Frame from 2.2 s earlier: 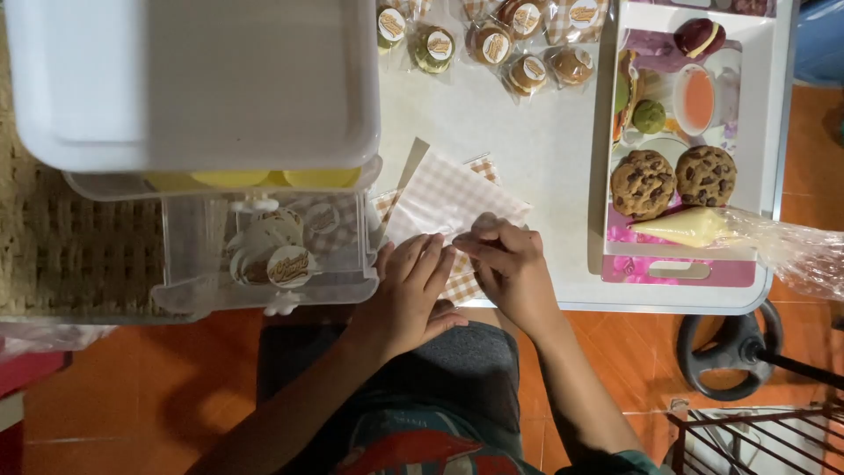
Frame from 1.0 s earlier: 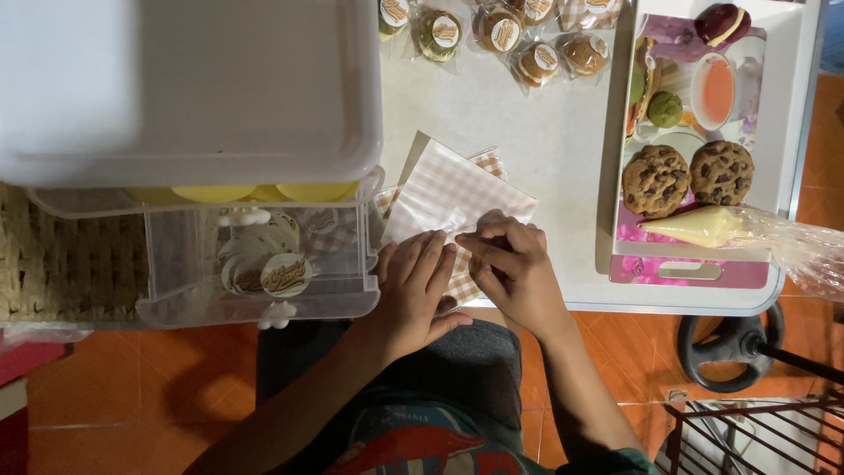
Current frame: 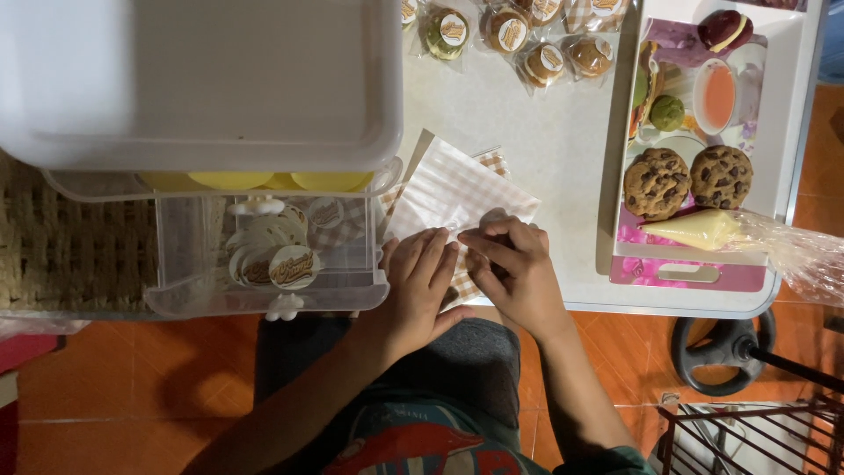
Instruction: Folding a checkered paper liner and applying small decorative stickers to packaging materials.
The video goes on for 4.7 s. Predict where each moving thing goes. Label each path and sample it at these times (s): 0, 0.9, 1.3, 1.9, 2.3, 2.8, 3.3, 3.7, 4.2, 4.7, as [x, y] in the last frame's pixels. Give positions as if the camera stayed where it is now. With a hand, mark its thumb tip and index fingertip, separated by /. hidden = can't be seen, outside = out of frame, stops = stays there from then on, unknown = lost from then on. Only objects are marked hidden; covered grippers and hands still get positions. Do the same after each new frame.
folded checkered paper liner: [462, 206] [459, 209] [456, 215] [461, 212] [460, 212] [454, 236] [457, 250] [457, 234] [447, 230] [450, 228]
left hand: [478, 311]/[457, 247] [480, 299]/[456, 247] [480, 300]/[455, 249] [484, 314]/[453, 250] [478, 321]/[452, 253] [431, 291]/[455, 267] [419, 286]/[437, 263] [414, 279]/[421, 252] [465, 309]/[455, 267] [467, 317]/[451, 270]
right hand: [472, 255]/[459, 235] [480, 260]/[466, 234] [517, 249]/[500, 219] [457, 283]/[492, 243] [450, 294]/[476, 235] [489, 293]/[476, 260] [496, 301]/[481, 277] [492, 253]/[502, 230] [482, 237]/[504, 210] [469, 286]/[455, 264]

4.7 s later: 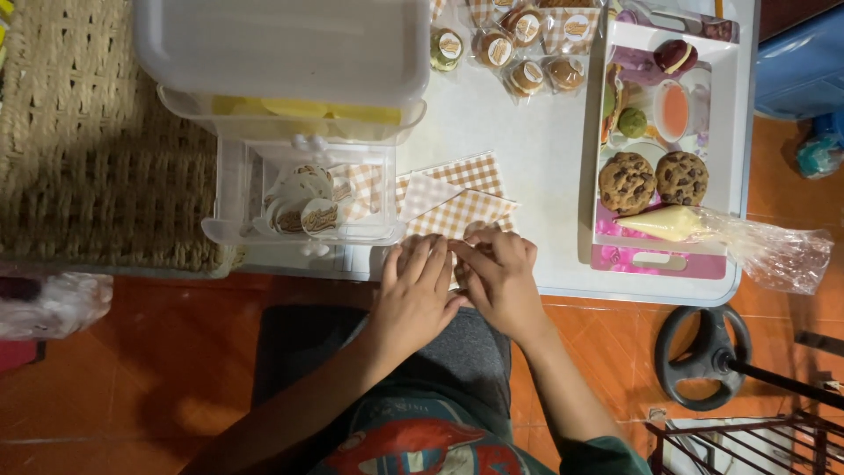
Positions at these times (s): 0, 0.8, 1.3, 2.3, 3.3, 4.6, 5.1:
folded checkered paper liner: [448, 215] [446, 214] [454, 200] [451, 207] [448, 194] stops
left hand: [463, 299]/[449, 254] [465, 296]/[446, 252] [463, 300]/[442, 250] [422, 278]/[430, 256] [437, 292]/[434, 247] [461, 296]/[430, 239] [461, 298]/[430, 240]
right hand: [465, 266]/[453, 246] [531, 227]/[533, 198] [472, 216]/[482, 195] [456, 266]/[448, 228] [449, 226]/[455, 224] stops

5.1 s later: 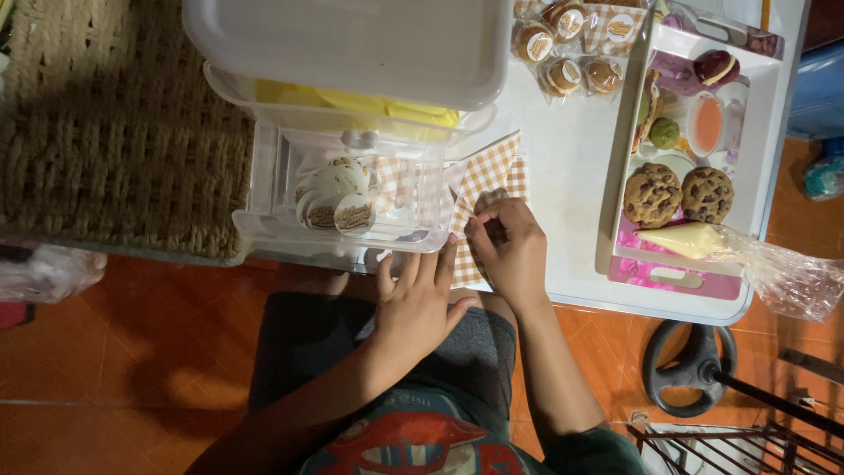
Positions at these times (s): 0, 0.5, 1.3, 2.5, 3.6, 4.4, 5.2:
right hand: [471, 220]/[480, 224] [470, 221]/[480, 224] [472, 221]/[481, 220] [477, 222]/[467, 197] [476, 224]/[467, 197] [477, 224]/[468, 197] [497, 219]/[468, 195]

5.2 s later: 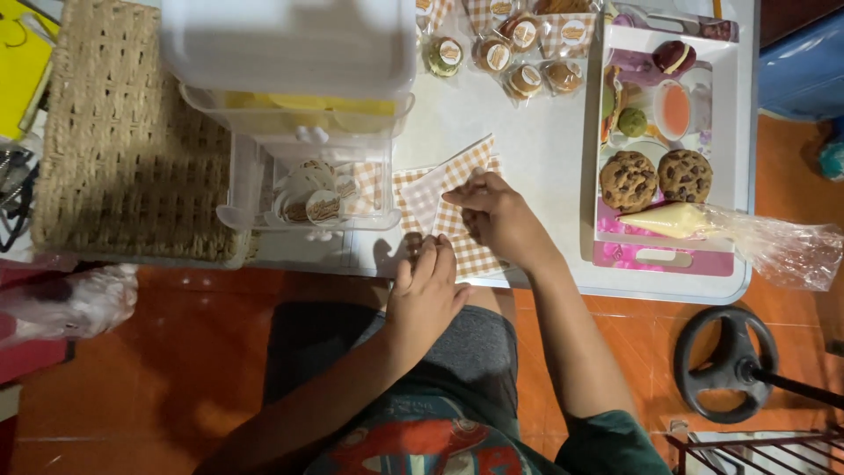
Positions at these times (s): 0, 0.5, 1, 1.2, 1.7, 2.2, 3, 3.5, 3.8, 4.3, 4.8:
folded checkered paper liner: [442, 193] [441, 193] [441, 192] [441, 193] [445, 230] [423, 248] [431, 246] [434, 243] [438, 242] [428, 243] [423, 240]
left hand: [471, 290]/[441, 246] [476, 305]/[448, 246] [493, 304]/[468, 246] [501, 304]/[469, 253] [483, 327]/[453, 264] [472, 345]/[438, 285] [472, 331]/[431, 280] [470, 322]/[437, 275] [469, 315]/[438, 275] [463, 315]/[439, 276] [460, 311]/[431, 256]
right hand: [475, 215]/[445, 195] [477, 214]/[446, 195] [475, 213]/[447, 194] [474, 211]/[446, 196] [458, 247]/[475, 201] [441, 279]/[451, 236] [481, 217]/[507, 195] [449, 257]/[476, 206] [472, 251]/[488, 231] [443, 248]/[435, 245] [442, 255]/[434, 242]

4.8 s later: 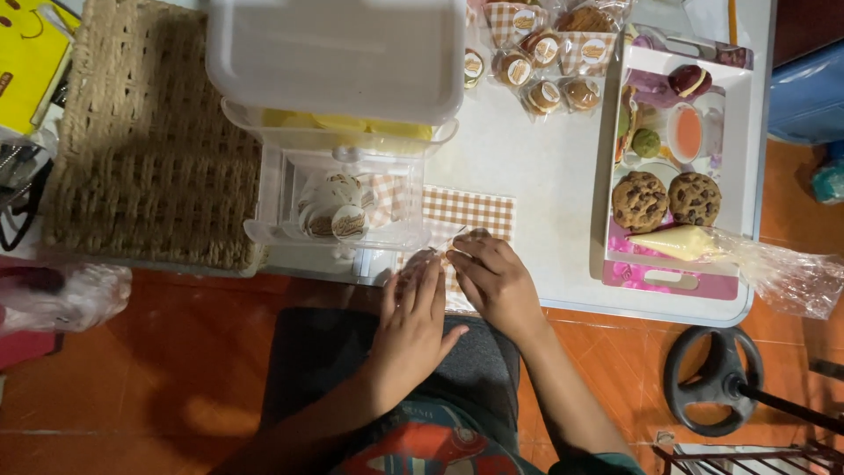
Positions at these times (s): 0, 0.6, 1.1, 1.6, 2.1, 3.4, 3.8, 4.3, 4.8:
left hand: [469, 324]/[443, 269] [466, 323]/[443, 271] [468, 326]/[442, 267] [468, 329]/[442, 267] [466, 329]/[441, 266] [463, 328]/[440, 275] [468, 326]/[456, 274] [476, 335]/[466, 272] [476, 335]/[467, 271]
right hand: [455, 269]/[448, 255] [455, 269]/[446, 254] [454, 269]/[444, 254] [454, 269]/[443, 255] [454, 269]/[443, 256] [455, 271]/[453, 243] [465, 244]/[472, 227] [458, 234]/[467, 218] [466, 257]/[461, 211]

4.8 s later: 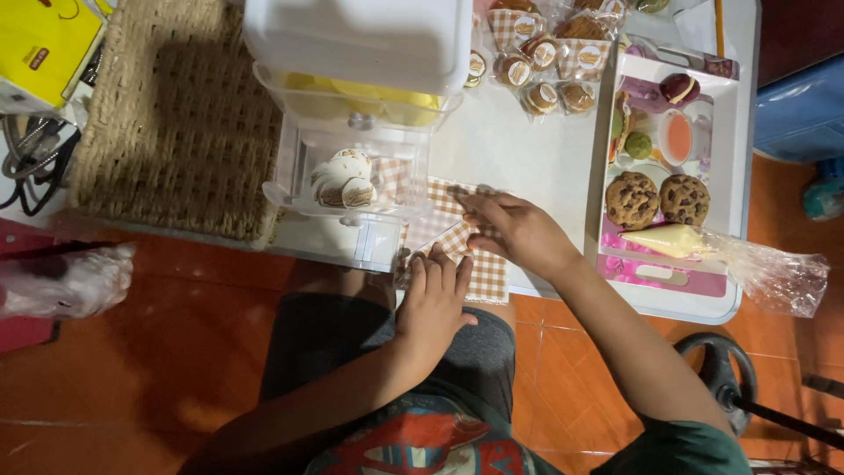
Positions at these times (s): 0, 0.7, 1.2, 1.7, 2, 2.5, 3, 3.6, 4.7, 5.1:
folded checkered paper liner: [443, 236] [439, 241] [438, 242] [459, 230] [459, 229] [457, 229] [460, 239] stops
small round sticker: hidden hidden hidden hidden hidden hidden [433, 338] [448, 341] stops
left hand: [475, 323]/[467, 260] [474, 332]/[462, 269] [408, 272]/[410, 248] [344, 177]/[339, 185] [346, 173]/[347, 180] [342, 222]/[367, 209] [431, 348]/[413, 313] [431, 344]/[428, 295] [433, 347]/[404, 320] [433, 344]/[405, 315]
right hand: [467, 243]/[463, 198] [469, 261]/[457, 241] [466, 250]/[459, 243] [486, 255]/[481, 245] [486, 254]/[481, 245] [482, 254]/[479, 236] [435, 345]/[434, 332] [442, 346]/[444, 340] [440, 347]/[444, 335] [445, 353]/[440, 339]

